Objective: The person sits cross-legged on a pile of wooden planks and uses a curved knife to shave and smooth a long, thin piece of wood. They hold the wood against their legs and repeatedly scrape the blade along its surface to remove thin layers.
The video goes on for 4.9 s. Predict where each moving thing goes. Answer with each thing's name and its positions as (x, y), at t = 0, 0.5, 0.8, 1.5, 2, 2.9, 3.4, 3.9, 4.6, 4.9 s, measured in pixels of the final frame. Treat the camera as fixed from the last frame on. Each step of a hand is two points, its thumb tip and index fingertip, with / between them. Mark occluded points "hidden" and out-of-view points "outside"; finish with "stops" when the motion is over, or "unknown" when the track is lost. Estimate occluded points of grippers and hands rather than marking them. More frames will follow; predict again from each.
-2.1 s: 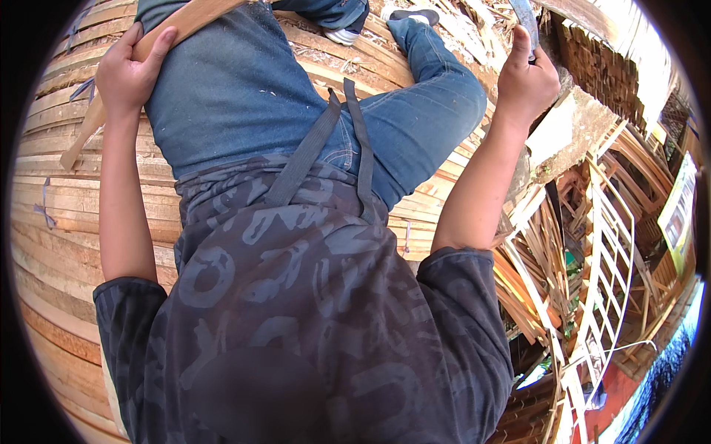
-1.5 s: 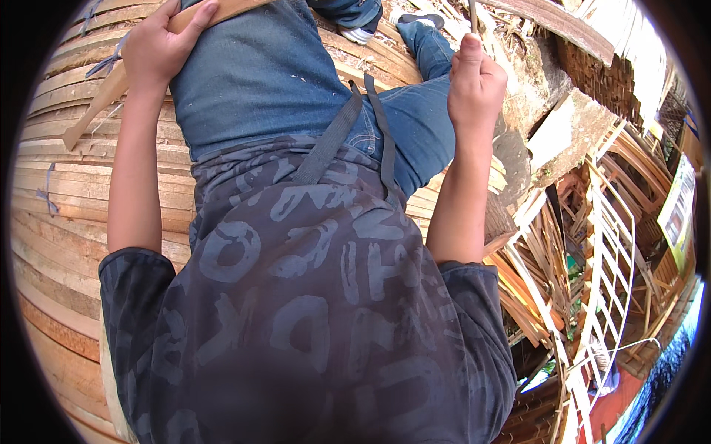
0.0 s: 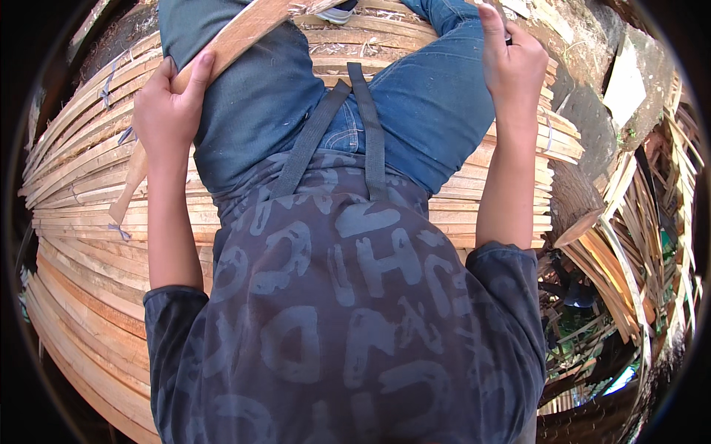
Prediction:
long thin wooden strip: (250, 28) (236, 26) (233, 25) (225, 43) (225, 55) (210, 43) outside outside outside outside
curved knife with wooden handle: (492, 7) outside (632, 85) outside (493, 8) (520, 27) (501, 42) (484, 50) (486, 52) (490, 65)
left hand: (212, 53)/(182, 81) (214, 43)/(183, 80) (204, 44)/(180, 81) (206, 97)/(191, 120) (201, 106)/(174, 123) (199, 99)/(183, 111) (192, 89)/(171, 101) (172, 57)/(140, 64) (225, 33)/(227, 23) (237, 31)/(233, 22)
right hand: (485, 7)/(496, 38) outside (621, 84)/(600, 109) outside/(474, 40) outside (504, 36)/(519, 53) (497, 54)/(498, 65) (483, 67)/(489, 74) (480, 63)/(483, 77) (485, 78)/(486, 94)

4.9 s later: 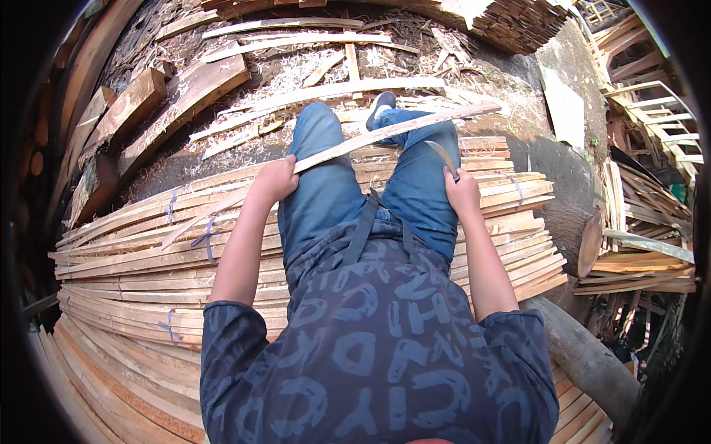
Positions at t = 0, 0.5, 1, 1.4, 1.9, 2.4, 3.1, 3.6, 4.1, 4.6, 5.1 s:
long thin wooden strip: (342, 148) (329, 153) (328, 165) (334, 163) (336, 161) (327, 156) (327, 153) (325, 153) (322, 152) (318, 154) (311, 156)
curved knife with wooden handle: (447, 159) (408, 140) (439, 122) (389, 139) (438, 127) (496, 120) (433, 108) (441, 109) (441, 106) (436, 108) (433, 108)
right hand: (447, 168)/(454, 180) (418, 151)/(428, 152) (442, 133)/(450, 139) (388, 146)/(411, 156) (436, 134)/(453, 152) (491, 131)/(497, 157) (433, 118)/(451, 133) (443, 117)/(461, 131) (441, 115)/(461, 127) (434, 118)/(455, 129) (433, 115)/(454, 126)

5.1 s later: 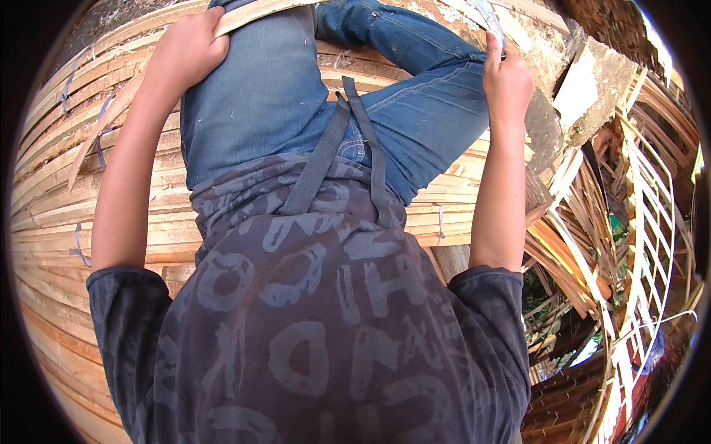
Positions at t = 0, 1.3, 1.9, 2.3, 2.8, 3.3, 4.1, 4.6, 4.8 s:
long thin wooden strip: (267, 7) outside (258, 1) (250, 1) (245, 3) (242, 5) stops
curved knife with wooden handle: (492, 22) (495, 42) (502, 44) (496, 39) (502, 49) (500, 43) (499, 41) (500, 42) (489, 44)
left hand: (214, 29)/(213, 20) (206, 29)/(207, 14) (204, 31)/(208, 11) (202, 31)/(204, 13) (199, 31)/(204, 8) (204, 29)/(205, 15) (204, 28)/(206, 15) (201, 29)/(204, 18) (199, 30)/(205, 10)
right hand: (489, 33)/(499, 56) (483, 50)/(477, 48) (496, 57)/(485, 64) (489, 34)/(473, 52) (479, 45)/(472, 69) (494, 42)/(486, 62) (494, 39)/(485, 59) (483, 34)/(480, 58) (485, 41)/(476, 60)

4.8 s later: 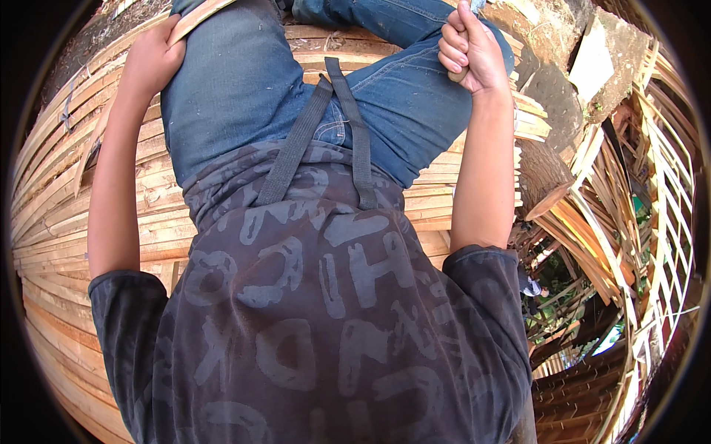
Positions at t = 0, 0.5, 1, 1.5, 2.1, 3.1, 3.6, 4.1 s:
curved knife with wooden handle: (475, 7) (493, 3) (459, 32) (475, 9) (454, 9) (459, 47) (463, 28) (451, 43)
right hand: (471, 4)/(464, 26) outside/(478, 18) (468, 5)/(455, 24) (462, 12)/(455, 26) (452, 9)/(467, 12) outside/(466, 4) outside/(470, 5) outside/(462, 1)

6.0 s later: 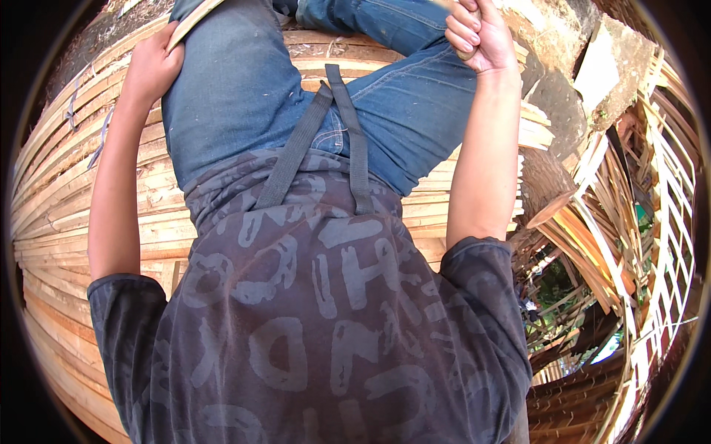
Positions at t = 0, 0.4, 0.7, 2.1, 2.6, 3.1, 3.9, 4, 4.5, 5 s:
long thin wooden strip: (204, 9) (215, 4) (216, 7) outside (182, 34) (189, 39) (191, 29) (190, 29) (205, 18) (207, 24)
curved knife with wooden handle: (467, 51) (431, 39) (489, 8) outside outside outside outside outside outside outside
left hand: (175, 44)/(179, 32) (176, 44)/(176, 38) (174, 46)/(174, 40) (168, 54)/(173, 44) (123, 144)/(120, 149) (137, 136)/(129, 148) (136, 139)/(130, 152) (137, 137)/(131, 151) (136, 131)/(130, 144) (133, 133)/(127, 147)
right hand: outside/(473, 7) outside outside/(474, 6) (428, 1)/outside (390, 22)/(400, 6) outside outside outside outside outside

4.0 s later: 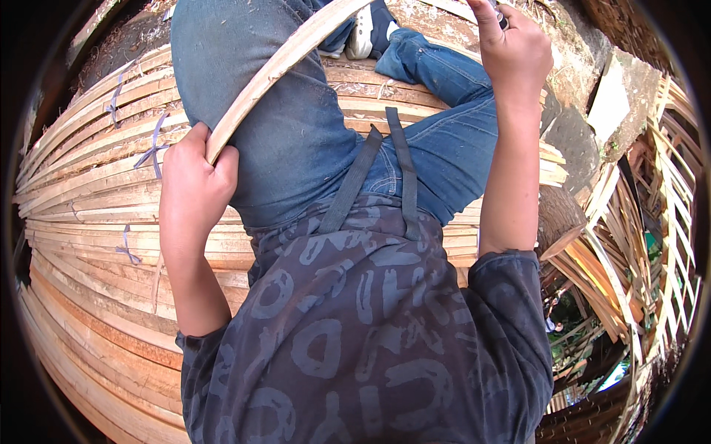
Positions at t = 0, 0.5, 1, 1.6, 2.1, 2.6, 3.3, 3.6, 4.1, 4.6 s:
long thin wooden strip: (284, 58) (297, 49) (297, 55) (298, 47) (308, 31) (300, 36) (309, 30) (302, 18) stops
curved knife with wooden handle: (495, 11) (486, 10) (518, 4) (526, 31) (524, 15) (511, 12) (536, 24) (543, 30) (533, 57) (507, 3)
left hand: (221, 149)/(210, 160) (219, 142)/(208, 153) (216, 143)/(205, 155) (207, 145)/(200, 158) (208, 138)/(200, 152) (209, 136)/(200, 150) (209, 133)/(197, 151) (209, 131)/(197, 151) stops
right hand: outside/(498, 30) (471, 11)/(486, 34) outside/(520, 28) (502, 39)/(514, 47) (507, 42)/(524, 32) (500, 41)/(513, 27) (514, 47)/(528, 35) (524, 51)/(534, 46) (517, 80)/(517, 75) (504, 37)/(519, 19)

